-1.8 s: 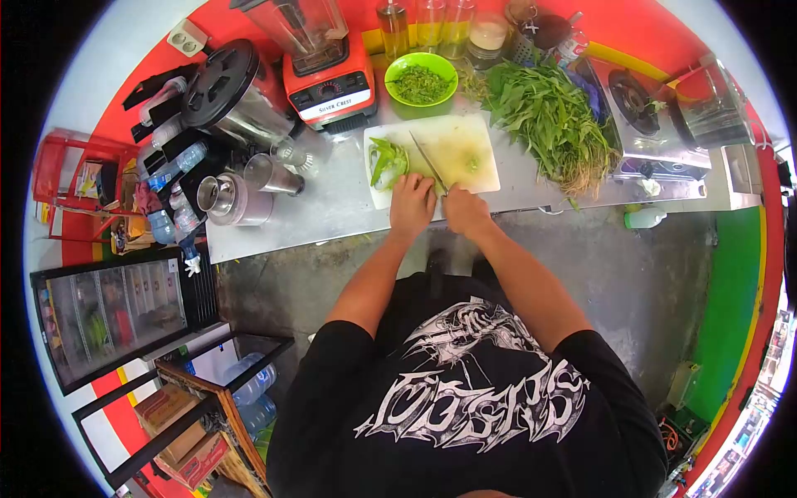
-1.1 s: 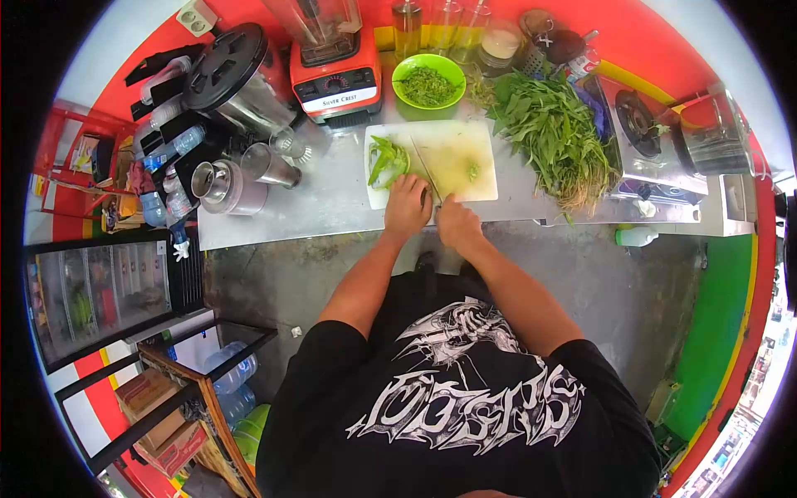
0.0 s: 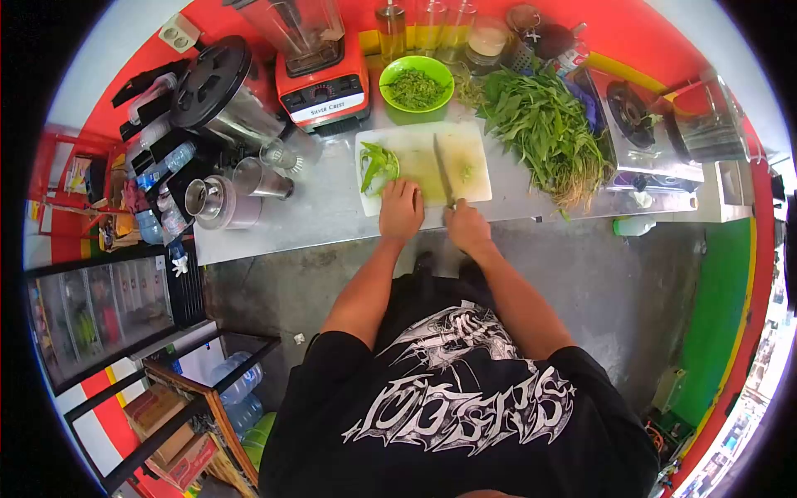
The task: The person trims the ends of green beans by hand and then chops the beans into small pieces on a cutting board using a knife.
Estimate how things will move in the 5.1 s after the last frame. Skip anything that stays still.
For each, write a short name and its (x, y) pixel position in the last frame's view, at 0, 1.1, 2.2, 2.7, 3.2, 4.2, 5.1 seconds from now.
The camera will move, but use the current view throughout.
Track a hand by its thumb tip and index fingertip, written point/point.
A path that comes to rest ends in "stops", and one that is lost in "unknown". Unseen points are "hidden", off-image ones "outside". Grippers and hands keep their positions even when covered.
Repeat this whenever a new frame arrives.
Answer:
kitchen knife: (445, 177) (465, 191) (459, 179) (462, 176) (462, 176) (451, 169) (451, 170)
thin green stalk: hidden (385, 185) (439, 186) stops
left hand: (418, 191)/(417, 187) (394, 192)/(389, 183) (430, 187)/(427, 181) (429, 188)/(430, 181) (429, 191)/(436, 180) stops
right hand: (445, 208)/(460, 208) (471, 220)/(483, 227) (473, 218)/(480, 209) (479, 219)/(482, 204) (478, 216)/(483, 204) (462, 201)/(471, 190) (462, 207)/(473, 200)

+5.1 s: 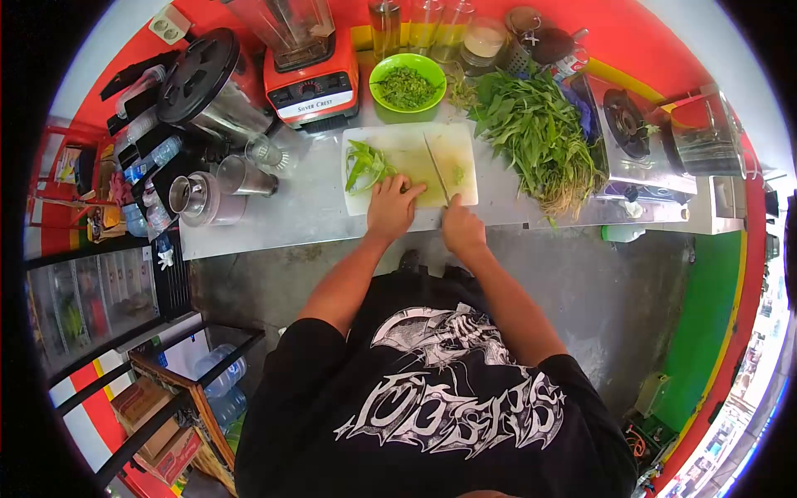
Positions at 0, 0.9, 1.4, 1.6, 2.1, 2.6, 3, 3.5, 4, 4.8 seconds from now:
kitchen knife: (438, 173) (434, 165) (432, 165) (433, 173) (426, 170) (427, 169) (428, 176) (425, 180) (420, 178) (417, 175)
right hand: (448, 211)/(459, 204) (441, 195)/(453, 194) (438, 194)/(450, 192) (436, 209)/(449, 205) (431, 207)/(444, 202) (431, 205)/(444, 201) (432, 212)/(444, 210) (428, 215)/(440, 213) (425, 214)/(439, 210) (420, 210)/(432, 208)

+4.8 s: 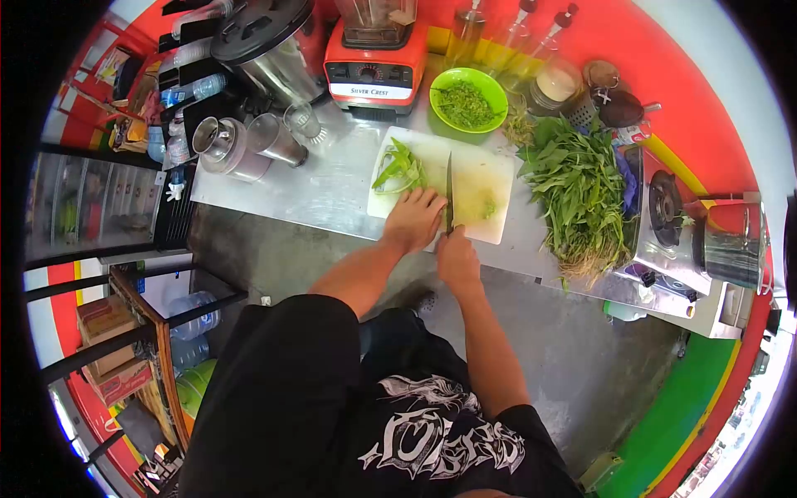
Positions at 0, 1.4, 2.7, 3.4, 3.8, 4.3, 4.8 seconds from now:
kitchen knife: (450, 197) (450, 197) (478, 207) (447, 202) (445, 197) stops
right hand: (441, 233)/(454, 234) (447, 234)/(459, 228) (469, 235)/(476, 241) (442, 239)/(454, 242) (442, 238)/(454, 235) (439, 238)/(451, 237) (438, 232)/(453, 234)

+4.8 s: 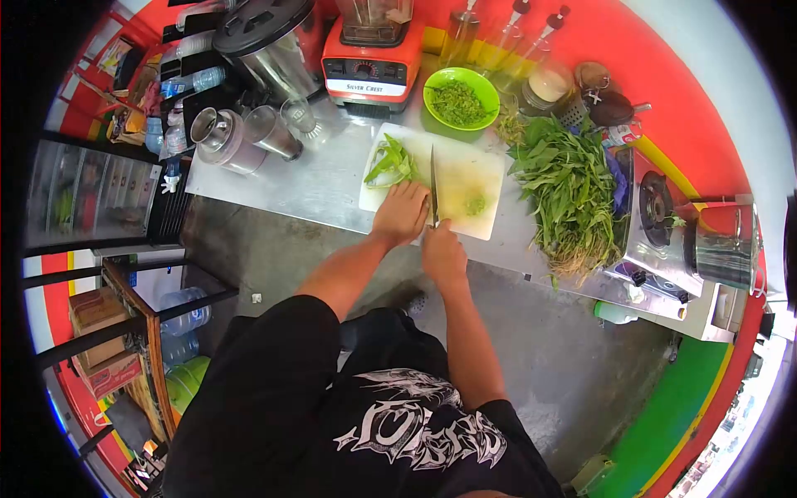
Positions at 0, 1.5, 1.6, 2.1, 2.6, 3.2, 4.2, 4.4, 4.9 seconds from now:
kitchen knife: (435, 190) (431, 186) (432, 186) (431, 188) (432, 194) (463, 201) stops
left hand: (425, 203)/(426, 193) (424, 205)/(424, 195) (424, 205)/(424, 193) (424, 204)/(425, 195) (423, 205)/(426, 193) (424, 206)/(427, 195) (391, 180)/(385, 163) (382, 183)/(378, 176) (388, 190)/(390, 192)
right hand: (428, 226)/(443, 229) (426, 223)/(440, 224) (428, 222)/(442, 224) (429, 227)/(443, 227) (429, 228)/(442, 232) (459, 235)/(471, 238) (461, 232)/(473, 232) stops

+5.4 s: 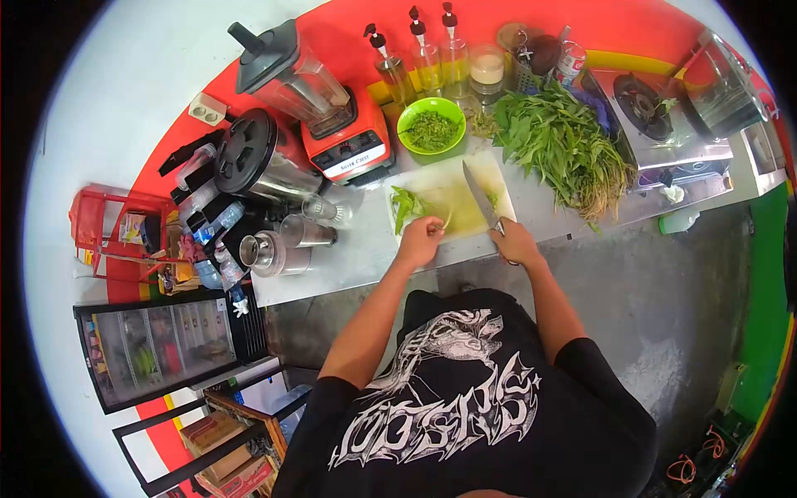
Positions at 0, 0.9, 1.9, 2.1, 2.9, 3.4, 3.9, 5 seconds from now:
kitchen knife: (482, 200) (472, 208) (468, 201) (468, 205) (462, 199) (461, 199) (460, 199) (455, 205)
right hand: (491, 228)/(499, 230) (482, 236)/(493, 233) (485, 235)/(493, 223) (484, 237)/(491, 225) (470, 228)/(482, 223) (468, 229)/(481, 222) (463, 224)/(477, 215) (462, 241)/(471, 233)

